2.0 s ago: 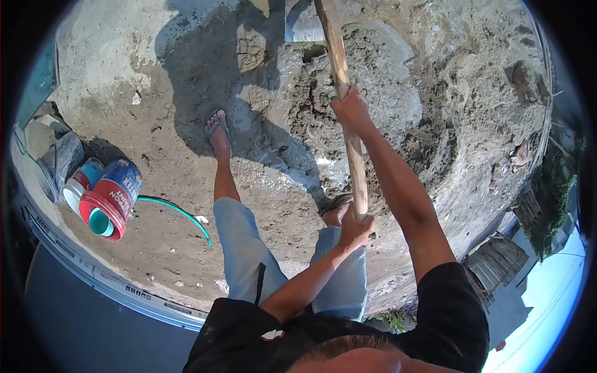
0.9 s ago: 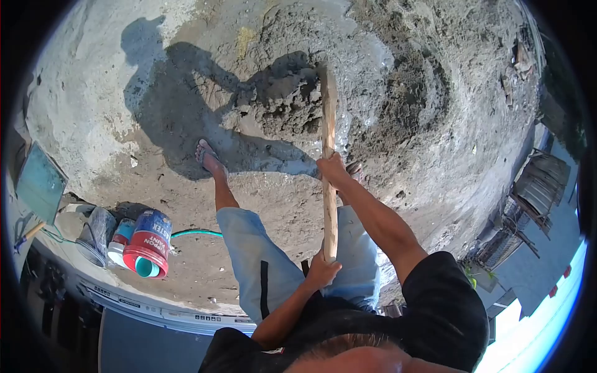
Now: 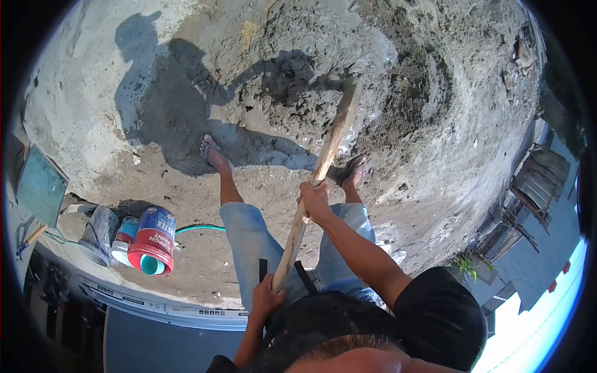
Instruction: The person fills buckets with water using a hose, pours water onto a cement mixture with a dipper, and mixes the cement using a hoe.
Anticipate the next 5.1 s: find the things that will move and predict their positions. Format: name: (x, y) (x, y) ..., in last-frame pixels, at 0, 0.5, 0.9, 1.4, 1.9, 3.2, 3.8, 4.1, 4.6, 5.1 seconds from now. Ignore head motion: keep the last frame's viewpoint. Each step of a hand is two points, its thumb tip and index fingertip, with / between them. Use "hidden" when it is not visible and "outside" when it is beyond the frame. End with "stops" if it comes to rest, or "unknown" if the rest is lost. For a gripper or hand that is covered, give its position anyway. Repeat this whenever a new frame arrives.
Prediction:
wooden-handled hoe: (326, 161) (337, 44) (314, 95) outside (315, 49) (346, 121) (307, 98) (364, 125) (340, 115) (398, 91)
left hand: (285, 288)/(276, 277) (328, 152)/(321, 143) (322, 211)/(314, 205) (286, 47)/(278, 37) (321, 147)/(310, 134) (361, 233)/(351, 223) (352, 206)/(339, 199) (378, 249)/(369, 236) (338, 228)/(330, 218) (343, 173)/(336, 161)
right hand: (305, 180)/(311, 183) (325, 55)/(330, 60) (305, 115)/(313, 115) (282, 6)/(292, 3) (303, 58)/(306, 61) (337, 143)/(343, 143) (304, 120)/(310, 119) (356, 149)/(367, 142) (326, 132)/(326, 134) (378, 95)/(378, 98)

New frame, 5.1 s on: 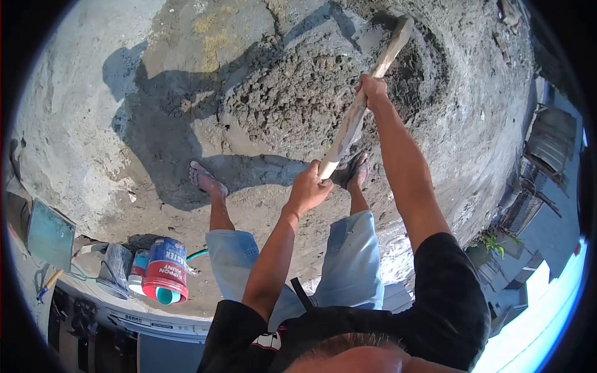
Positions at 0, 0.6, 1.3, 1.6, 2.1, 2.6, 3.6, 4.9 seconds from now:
wooden-handled hoe: (379, 73) (299, 168) (305, 43) (319, 64) (340, 157) (304, 151) (283, 110) (316, 78)
left hand: (330, 185)/(320, 172) (272, 306)/(262, 294) (301, 75)/(293, 65) (321, 172)/(310, 158) (310, 289)/(301, 276) (256, 266)/(248, 254) (349, 229)/(340, 221) (337, 217)/(329, 210)
right hand: (359, 83)/(359, 86) (279, 190)/(283, 191) (295, 17)/(298, 20) (307, 60)/(308, 64) (325, 170)/(327, 174) (289, 156)/(290, 159) (291, 125)/(304, 113) (306, 98)/(316, 93)

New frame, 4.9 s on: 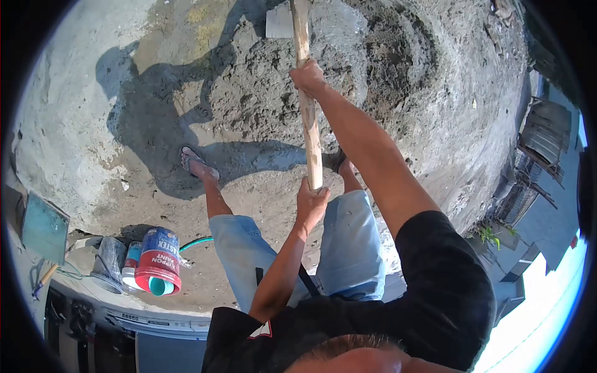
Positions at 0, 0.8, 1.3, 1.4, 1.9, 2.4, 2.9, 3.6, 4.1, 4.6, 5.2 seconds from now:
wooden-handled hoe: (302, 54) (354, 105) (332, 124) (310, 145) (303, 87) (305, 103) (238, 83) (331, 101) (289, 154) (285, 72) (394, 94)
left hand: (327, 187)/(318, 181) (320, 221)/(311, 214) (259, 223)/(252, 211) (233, 257)/(226, 244) (284, 219)/(276, 212) (315, 231)/(303, 225) (324, 201)/(314, 197) (296, 217)/(287, 206) (266, 288)/(256, 279) (298, 201)/(290, 197) (327, 180)/(319, 167)
right hand: (294, 74)/(304, 71) (335, 114)/(337, 120) (316, 128)/(316, 131) (293, 149)/(296, 151) (292, 100)/(294, 107) (297, 119)/(304, 122) (245, 112)/(257, 93) (314, 110)/(317, 113) (271, 170)/(278, 172) (273, 91)/(286, 90) (377, 96)/(377, 99)

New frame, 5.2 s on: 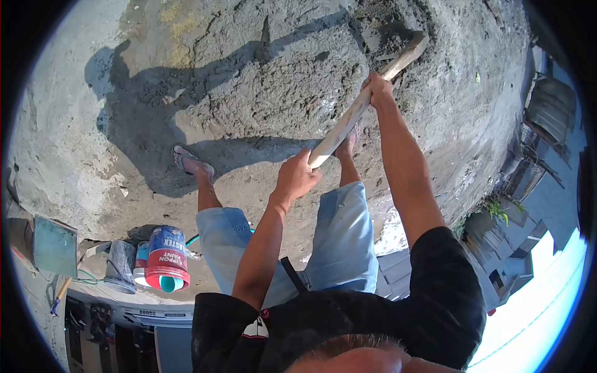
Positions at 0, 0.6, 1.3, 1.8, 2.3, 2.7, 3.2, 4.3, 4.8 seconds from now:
wooden-handled hoe: (385, 76) (296, 165) (289, 150) (231, 220) (254, 210) stops
left hand: (314, 176)/(306, 163) (257, 297)/(247, 285) (160, 314)/(151, 291) (293, 317)/(297, 316) (293, 317)/(296, 314) (257, 335)/(257, 332) (222, 355)/(221, 351) (157, 346)/(158, 344) (187, 334)/(185, 331)
right hand: (368, 76)/(368, 80) (279, 176)/(284, 177) (275, 196)/(300, 154) (208, 283)/(206, 266) (240, 306)/(243, 302) (200, 329)/(198, 323) (182, 311)/(181, 308) (213, 334)/(214, 330) (230, 336)/(232, 331)

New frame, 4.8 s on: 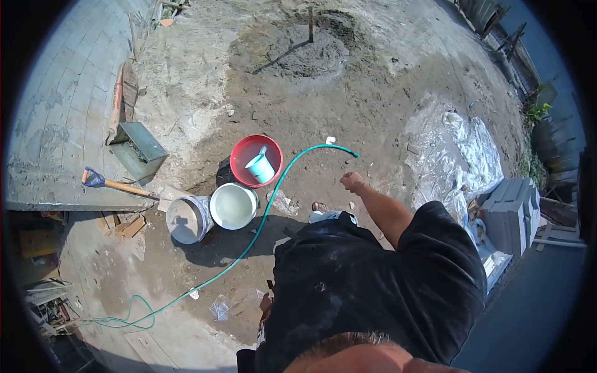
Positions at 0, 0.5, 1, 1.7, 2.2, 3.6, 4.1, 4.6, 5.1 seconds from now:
turquoise plastic water dipper: (260, 168) (260, 168) (260, 168) (251, 167) (251, 157) (350, 29) outside outside outside
left hand: (268, 291)/(265, 294) (288, 284)/(289, 288) (284, 262)/(283, 268) (289, 269)/(291, 274) (285, 263)/(288, 269) (327, 187)/(328, 189) (310, 75)/(310, 79) (348, 42)/(347, 47) (385, 33)/(384, 38)
right hand: (340, 180)/(341, 179) (342, 165)/(345, 166) (276, 153)/(271, 145) (263, 159)/(260, 155) (266, 156)/(260, 152) (352, 39)/(352, 45) outside outside outside

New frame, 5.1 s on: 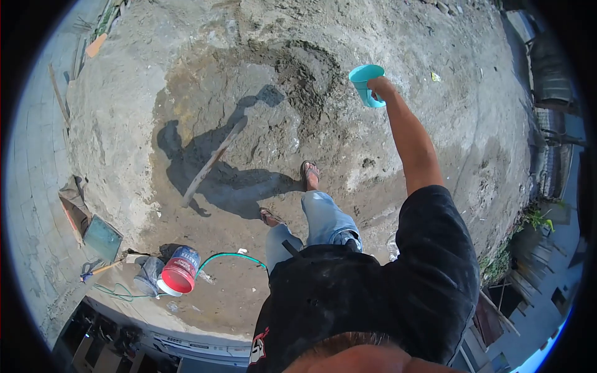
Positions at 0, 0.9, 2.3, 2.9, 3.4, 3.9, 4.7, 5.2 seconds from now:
turquoise plastic water dipper: (368, 85) (378, 83) (126, 247) (177, 321) (180, 286) (170, 279) (143, 242) (207, 135)
left hand: (264, 297)/(262, 296) (279, 300)/(275, 298) (217, 313)/(219, 307) (180, 317)/(182, 314) (184, 284)/(188, 286) (176, 283)/(180, 285) (149, 272)/(151, 274) (195, 170)/(195, 169)
right hand: (369, 85)/(371, 91) (376, 84)/(378, 88) (150, 254)/(151, 246) (176, 315)/(171, 308) (191, 255)/(193, 245) (199, 267)/(204, 259) (205, 168)/(202, 171) (262, 74)/(258, 82)

